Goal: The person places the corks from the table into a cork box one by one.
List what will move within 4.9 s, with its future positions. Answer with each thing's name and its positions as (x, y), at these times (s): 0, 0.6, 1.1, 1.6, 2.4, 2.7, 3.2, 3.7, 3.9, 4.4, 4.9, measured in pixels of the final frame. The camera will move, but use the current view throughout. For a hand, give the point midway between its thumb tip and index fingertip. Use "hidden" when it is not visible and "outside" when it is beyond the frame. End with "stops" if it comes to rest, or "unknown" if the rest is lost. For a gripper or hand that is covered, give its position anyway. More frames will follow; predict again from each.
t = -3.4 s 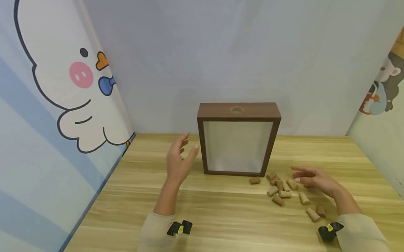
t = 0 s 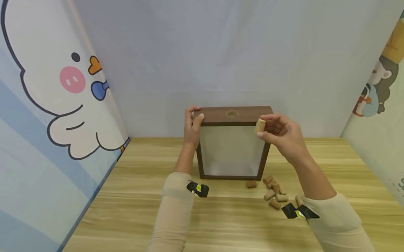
light tan cork: (260, 126) (237, 107) (233, 112) (221, 165) stops
brown cork: (251, 185) (251, 185) (251, 185) (251, 185) (251, 185) (251, 185) (250, 184) (251, 188) (250, 187) (248, 169) (255, 154)
right hand: (254, 126) (234, 106) (231, 107) (252, 135) (255, 175) (249, 179) (245, 180) (244, 185) (244, 184) (242, 168) (250, 152)

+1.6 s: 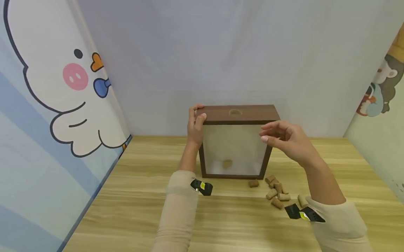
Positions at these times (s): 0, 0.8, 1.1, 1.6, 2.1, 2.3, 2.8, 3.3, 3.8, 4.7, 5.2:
brown cork: (253, 183) (253, 183) (253, 183) (253, 183) (254, 187) (253, 186) (253, 168) (261, 153) (264, 115) (241, 164) (241, 164)
right hand: (257, 134) (258, 174) (252, 178) (247, 179) (247, 184) (247, 183) (246, 166) (254, 151) (258, 116) (240, 108) (266, 134)

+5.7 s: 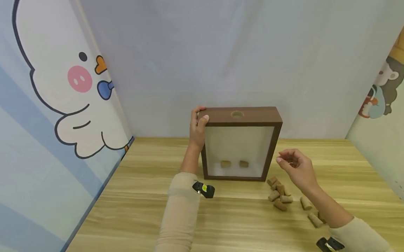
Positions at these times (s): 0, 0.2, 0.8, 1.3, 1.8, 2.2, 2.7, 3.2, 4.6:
brown cork: (272, 181) (272, 181) (272, 181) (273, 181) (277, 174) (270, 171) (263, 156) (255, 129) (239, 168)
right hand: (272, 155) (271, 163) (267, 175) (266, 177) (270, 170) (263, 170) (253, 155) (245, 131) (245, 112)

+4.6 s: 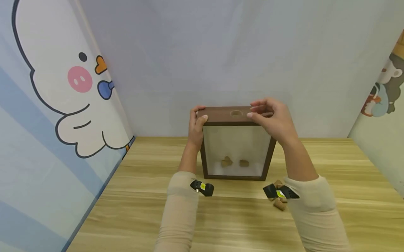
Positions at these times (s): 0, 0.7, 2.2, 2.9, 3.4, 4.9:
light tan cork: (305, 204) (305, 204) (306, 201) (303, 191) (280, 166) (236, 107)
right hand: (244, 111) (276, 157) (296, 195) (294, 184) (272, 164) (233, 106)

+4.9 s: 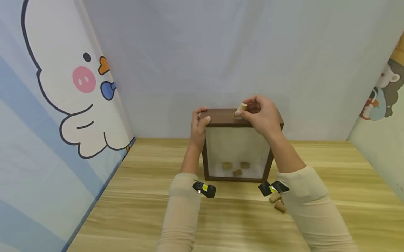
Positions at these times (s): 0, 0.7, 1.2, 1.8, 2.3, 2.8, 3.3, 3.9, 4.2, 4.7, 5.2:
light tan cork: (241, 110) (217, 167) stops
brown cork: (324, 216) (324, 216) (324, 216) (324, 216) (324, 216) (324, 216) (325, 214) (310, 190) (292, 176) (268, 157) (256, 130)
right hand: (237, 109) (252, 120) (275, 149) (300, 175) (314, 195) (318, 205) (316, 207) (300, 185) (282, 172) (261, 156) (250, 130)

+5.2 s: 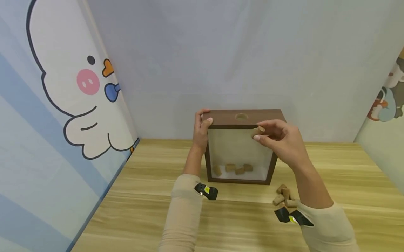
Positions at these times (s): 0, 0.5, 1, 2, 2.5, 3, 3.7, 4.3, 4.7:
brown cork: (258, 132) (245, 110) (225, 169) stops
light tan cork: (323, 225) (323, 225) (323, 225) (323, 225) (323, 225) (323, 225) (323, 225) (323, 224) (312, 214)
right hand: (252, 131) (239, 110) (238, 110) (263, 167) (280, 186) (294, 198) (312, 215) (312, 217) (304, 210)

